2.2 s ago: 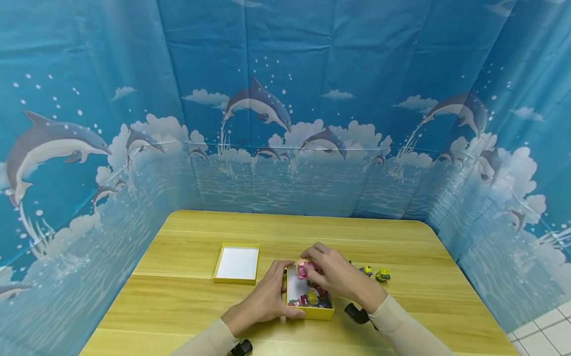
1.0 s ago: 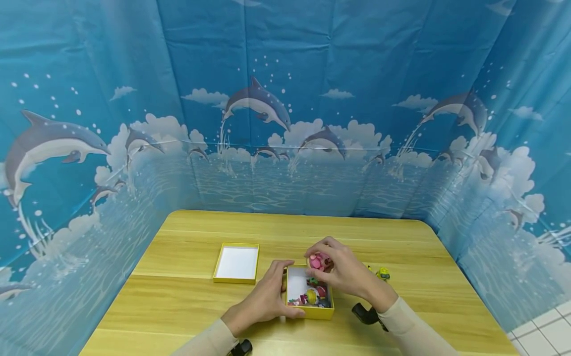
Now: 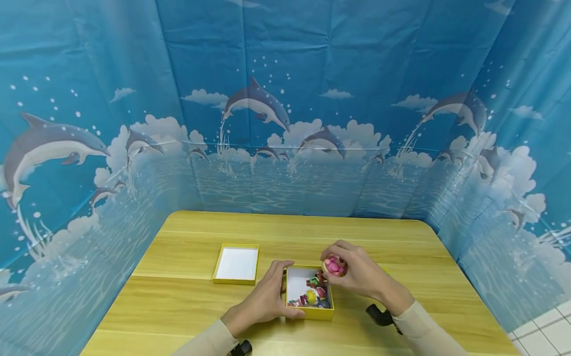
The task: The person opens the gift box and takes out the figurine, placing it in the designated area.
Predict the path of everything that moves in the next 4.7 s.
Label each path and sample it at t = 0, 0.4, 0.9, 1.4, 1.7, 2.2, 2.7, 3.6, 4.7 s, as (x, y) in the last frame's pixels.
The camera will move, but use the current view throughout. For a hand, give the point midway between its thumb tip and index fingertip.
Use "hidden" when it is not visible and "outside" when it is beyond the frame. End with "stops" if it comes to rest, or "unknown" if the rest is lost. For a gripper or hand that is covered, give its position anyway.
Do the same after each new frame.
pink bear figurine: (335, 265) (345, 264) (361, 264) (382, 262) (393, 261) (403, 262) (408, 266) (404, 272) (403, 273)
right hand: (332, 268) (343, 263) (359, 265) (377, 263) (387, 261) (398, 261) (403, 267) (405, 275) (402, 275)

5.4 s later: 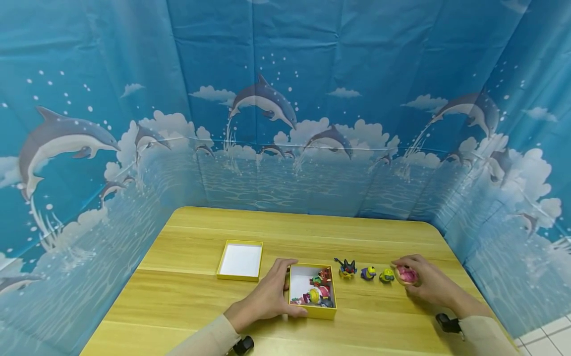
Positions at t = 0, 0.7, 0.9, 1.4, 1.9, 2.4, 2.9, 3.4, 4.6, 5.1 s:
right hand: (407, 276) (408, 274) (408, 272) (399, 263) (383, 263) (366, 266) (347, 268) (335, 273) (329, 279) (328, 280)

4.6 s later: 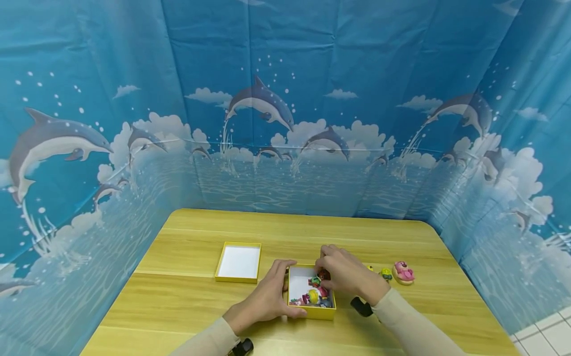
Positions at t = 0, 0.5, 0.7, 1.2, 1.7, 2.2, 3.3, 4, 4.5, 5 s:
red-brown and green figurine: (319, 278) (319, 279) (318, 279) (319, 278) (319, 278) (320, 277) (320, 274) (323, 273) (326, 273) (337, 272)
right hand: (327, 280) (327, 281) (327, 280) (327, 279) (328, 280) (327, 280) (328, 278) (328, 276) (332, 275) (338, 274)

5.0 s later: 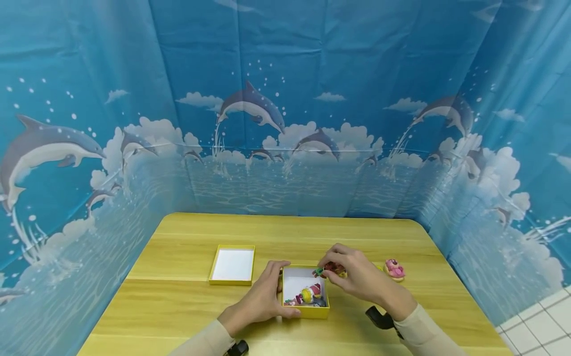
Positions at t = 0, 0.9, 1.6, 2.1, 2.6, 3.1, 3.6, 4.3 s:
red-brown and green figurine: (328, 270) (343, 267) (344, 272) (346, 278) (346, 279) (345, 281) stops
right hand: (330, 272) (342, 265) (346, 272) (347, 276) (347, 281) (346, 283) (346, 285) (347, 288)

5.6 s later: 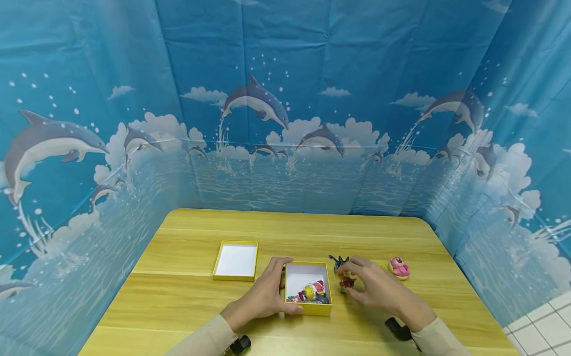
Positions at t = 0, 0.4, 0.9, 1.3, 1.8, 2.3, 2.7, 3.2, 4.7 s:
right hand: (349, 283) (348, 281) (345, 278) (340, 278) (332, 278) (322, 281) (315, 284) (312, 290) (315, 299)

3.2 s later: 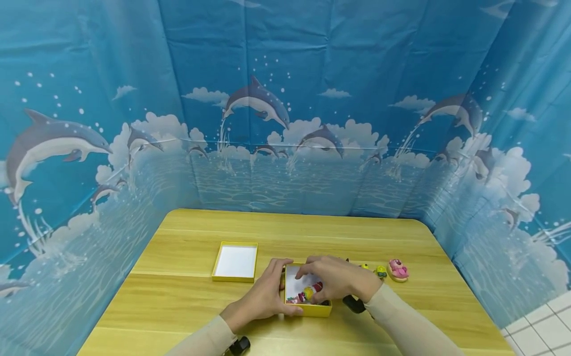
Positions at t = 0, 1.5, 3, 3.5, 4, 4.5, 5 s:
red, white and yellow figurine: (310, 292) (309, 292) (307, 283) (307, 280) (308, 277) (309, 275) (313, 272)
right hand: (312, 290) (314, 300) (311, 287) (309, 282) (309, 280) (309, 278) (312, 274)

